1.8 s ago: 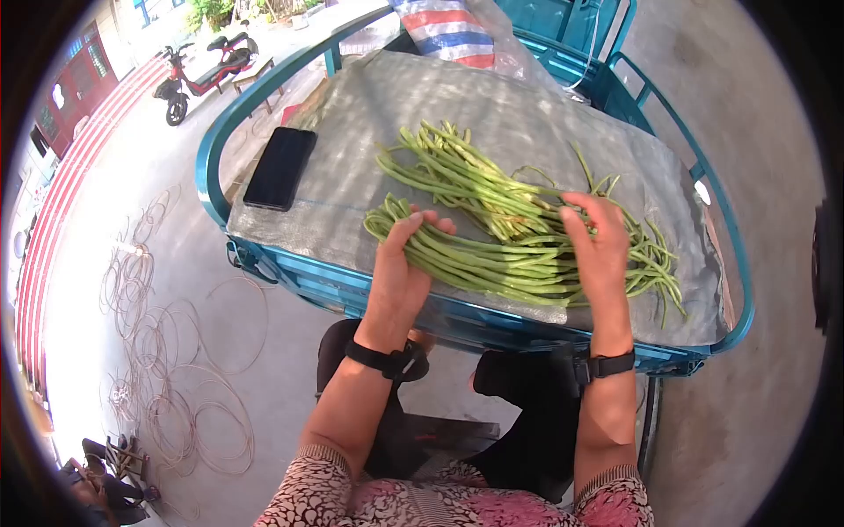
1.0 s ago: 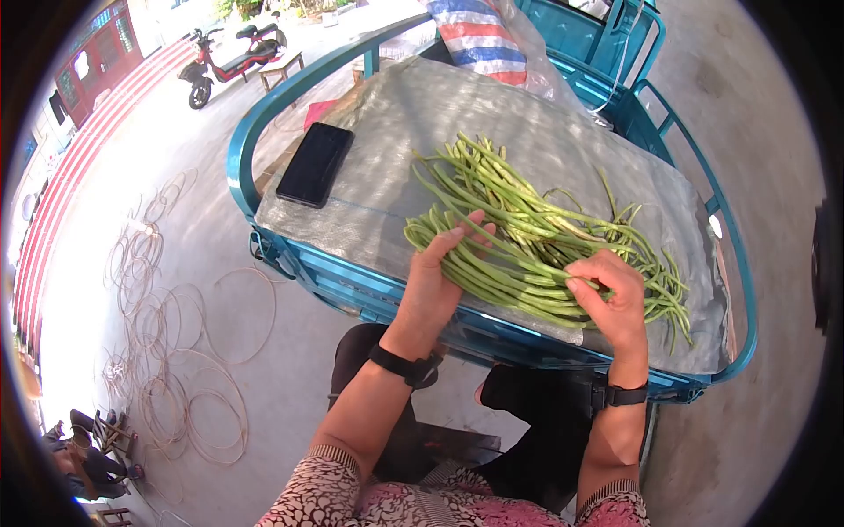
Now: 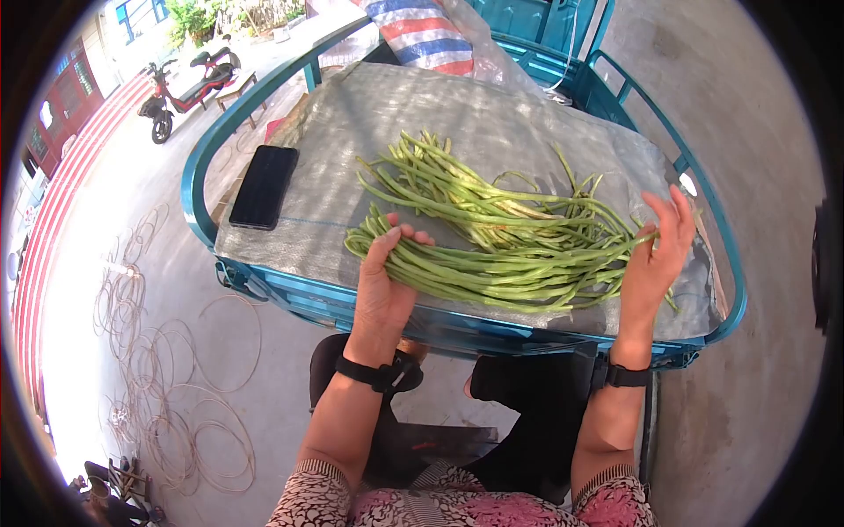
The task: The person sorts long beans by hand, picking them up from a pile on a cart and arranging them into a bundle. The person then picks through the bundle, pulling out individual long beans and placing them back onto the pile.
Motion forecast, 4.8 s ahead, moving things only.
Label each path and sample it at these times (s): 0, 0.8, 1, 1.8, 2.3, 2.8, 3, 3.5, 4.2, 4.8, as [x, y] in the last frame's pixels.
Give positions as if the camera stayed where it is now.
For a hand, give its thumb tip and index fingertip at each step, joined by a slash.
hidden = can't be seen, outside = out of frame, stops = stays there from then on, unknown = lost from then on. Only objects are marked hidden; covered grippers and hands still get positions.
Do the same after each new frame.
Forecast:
bundle of green long beans: [491, 278] [479, 276] [476, 276] [477, 278] [482, 278] [483, 284] [484, 284] [479, 280] [472, 277] [470, 280]
single green long bean: hidden hidden [501, 227] [501, 260] [517, 241] [528, 268] [536, 294] hidden hidden hidden
single green long bean: hidden hidden hidden hidden hidden hidden hidden hidden [492, 239] [505, 269]
right hand: [649, 225]/[649, 203] [537, 219]/[539, 202] [506, 232]/[508, 222] [534, 269]/[533, 259] [625, 223]/[633, 214] [681, 222]/[697, 219] [699, 235]/[732, 239] [630, 228]/[632, 212] [525, 247]/[526, 243] [546, 284]/[554, 279]

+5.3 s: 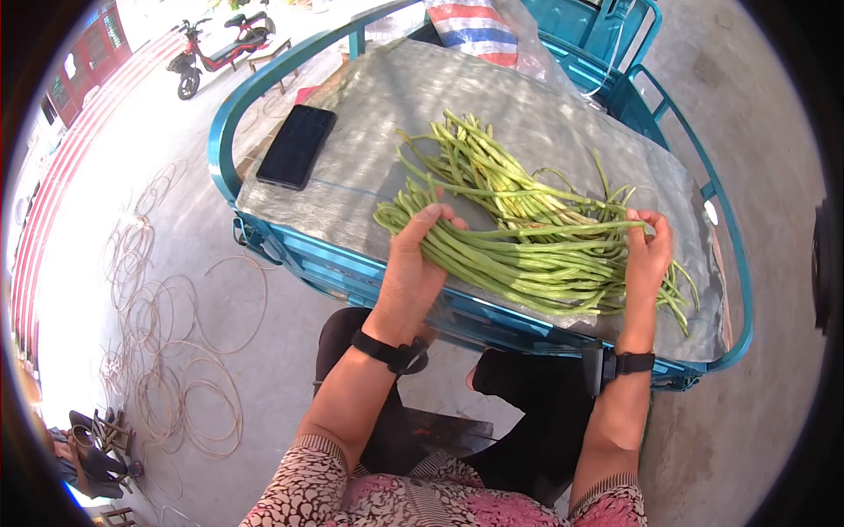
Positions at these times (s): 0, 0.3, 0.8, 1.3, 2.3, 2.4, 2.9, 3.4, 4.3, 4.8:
single green long bean: [541, 231] [555, 254] hidden hidden hidden hidden hidden hidden hidden hidden
single light green long bean: hidden hidden hidden [528, 203] [547, 254] [549, 261] [576, 207] [538, 257] [586, 242] [558, 229]
left hand: [434, 207]/[440, 191] [434, 207]/[437, 192] [432, 206]/[435, 190] [432, 207]/[437, 196] [430, 207]/[450, 192] [430, 208]/[450, 192] [429, 210]/[446, 196] [428, 207]/[441, 195] [432, 201]/[437, 181] [435, 181]/[443, 162]
right hand: [629, 219]/[638, 216] [699, 239]/[729, 230] [614, 221]/[621, 191] [530, 212]/[537, 190] [573, 271]/[582, 262] [572, 278]/[582, 267] [580, 257]/[585, 241] [546, 268]/[550, 253] [690, 262]/[689, 234] [680, 253]/[697, 237]

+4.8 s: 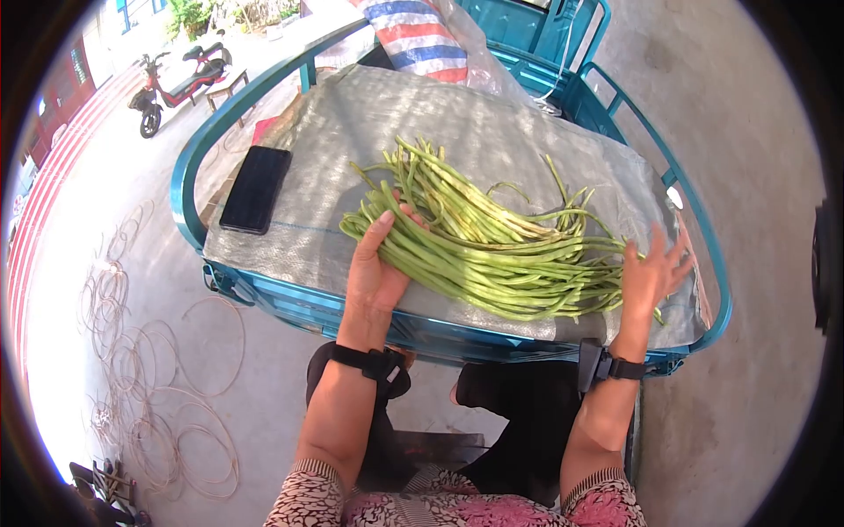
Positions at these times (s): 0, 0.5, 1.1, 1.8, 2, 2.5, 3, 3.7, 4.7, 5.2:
bundle of green long beans: [475, 279] [472, 276] [473, 275] [470, 276] [466, 281] [475, 312] [465, 318] [462, 295] [460, 244] [480, 253]
pile of pale long beans: [468, 208] [468, 208] [468, 208] [468, 208] [468, 208] [468, 208] [469, 211] [487, 195] stops
left hand: [389, 215]/[396, 194] [389, 215]/[397, 198] [392, 220]/[409, 209] [394, 219]/[397, 202] [391, 227]/[392, 201] [406, 300]/[418, 241] [382, 293]/[399, 237] [385, 232]/[388, 205] [366, 178]/[366, 179] [471, 239]/[465, 225]
right hand: [644, 249]/[659, 230] [498, 202]/[494, 198] [526, 276]/[520, 260] [513, 312]/[526, 251] [488, 324]/[495, 247] [501, 271]/[530, 195] [512, 256]/[497, 185] [479, 331]/[481, 250] [478, 285]/[483, 230] [477, 287]/[483, 230]

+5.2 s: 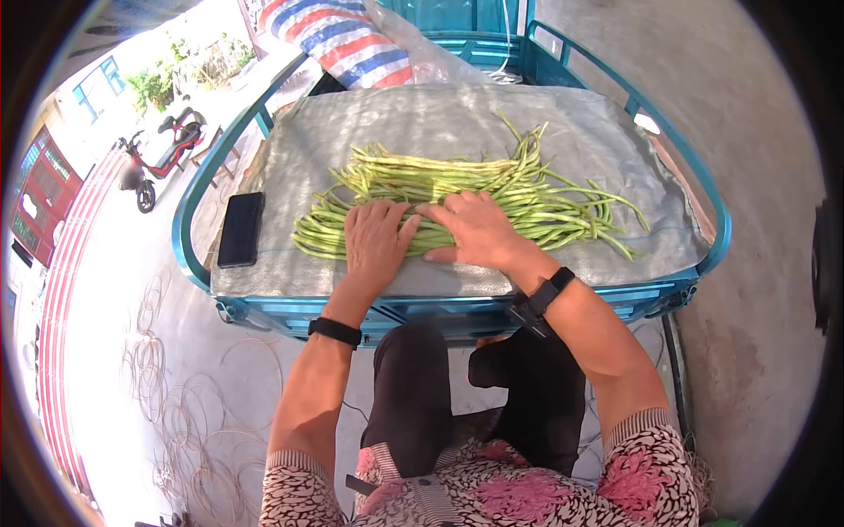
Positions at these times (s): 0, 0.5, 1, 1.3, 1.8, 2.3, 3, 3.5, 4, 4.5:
bundle of green long beans: [442, 231] [444, 233] [445, 239] [450, 240] [446, 242] [447, 248] stops
small bunch of yellowish long beans: hidden hidden hidden hidden hidden hidden [397, 201] [385, 218] [394, 215] [399, 223]
left hand: [412, 220]/[407, 209] [407, 223]/[404, 224] [405, 228]/[403, 228] [404, 228]/[403, 227] [406, 229]/[402, 226] [375, 160]/[375, 146] [346, 187]/[380, 178] [334, 189]/[352, 176] [314, 197]/[322, 182] [320, 204]/[332, 183]
right hand: [430, 260]/[423, 209] [475, 209]/[497, 203] [499, 204]/[522, 211] [527, 197]/[556, 212] [445, 227]/[461, 213] [439, 161]/[439, 150] [430, 212]/[428, 197] [441, 226]/[440, 214] [455, 220]/[452, 196] [596, 165]/[572, 159]

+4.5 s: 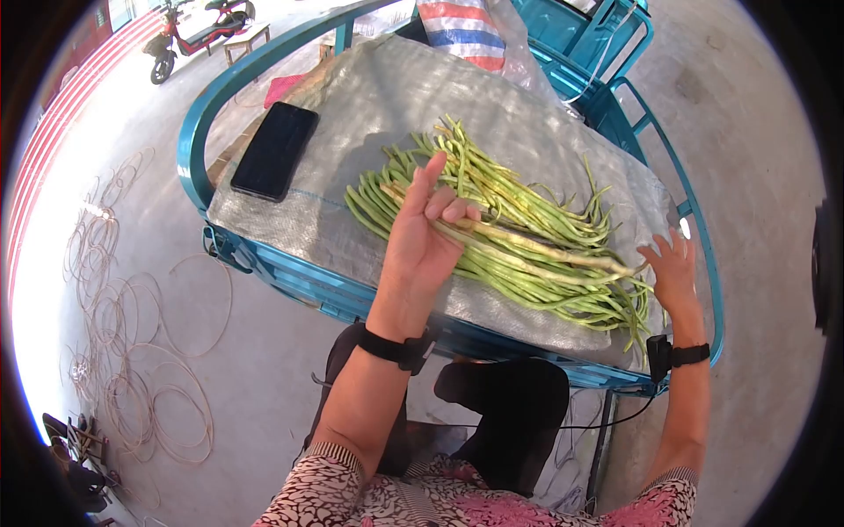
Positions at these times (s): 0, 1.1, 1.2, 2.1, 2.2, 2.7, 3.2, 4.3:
small bunch of yellowish long beans: [508, 246] [486, 248] [487, 251] [480, 247] [480, 248] [477, 250] [481, 252] [475, 242]
single pale long bean: hidden [513, 168] [509, 178] [496, 195] [492, 196] [491, 210] [506, 213] [487, 202]
left hand: [418, 173]/[447, 158] [443, 178]/[455, 170] [451, 181]/[461, 172] [462, 180]/[473, 160] [460, 179]/[472, 160] [454, 178]/[482, 172] [458, 179]/[494, 179] [448, 177]/[479, 171]
right hand: [664, 266]/[650, 250] [500, 184]/[508, 177] [498, 199]/[499, 185] [487, 214]/[488, 203] [484, 217]/[485, 203] [474, 232]/[480, 205] [473, 238]/[475, 212] [486, 218]/[491, 199]

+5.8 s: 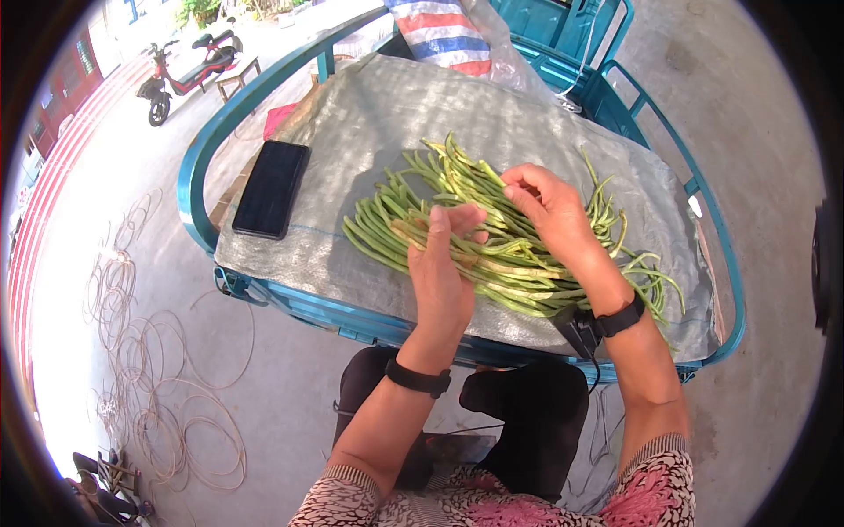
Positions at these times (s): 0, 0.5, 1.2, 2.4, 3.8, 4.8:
single yellow-green long bean: hidden hidden hidden hidden [508, 183] [537, 196]
left hand: [437, 208]/[459, 208] [439, 208]/[470, 203] [442, 210]/[468, 207] [455, 211]/[467, 195] [457, 209]/[460, 198] [443, 206]/[475, 209]
right hand: [508, 196]/[508, 187] [477, 219]/[472, 222] [484, 202]/[480, 206] [472, 229]/[467, 219] [507, 214]/[517, 202] [540, 229]/[545, 211]

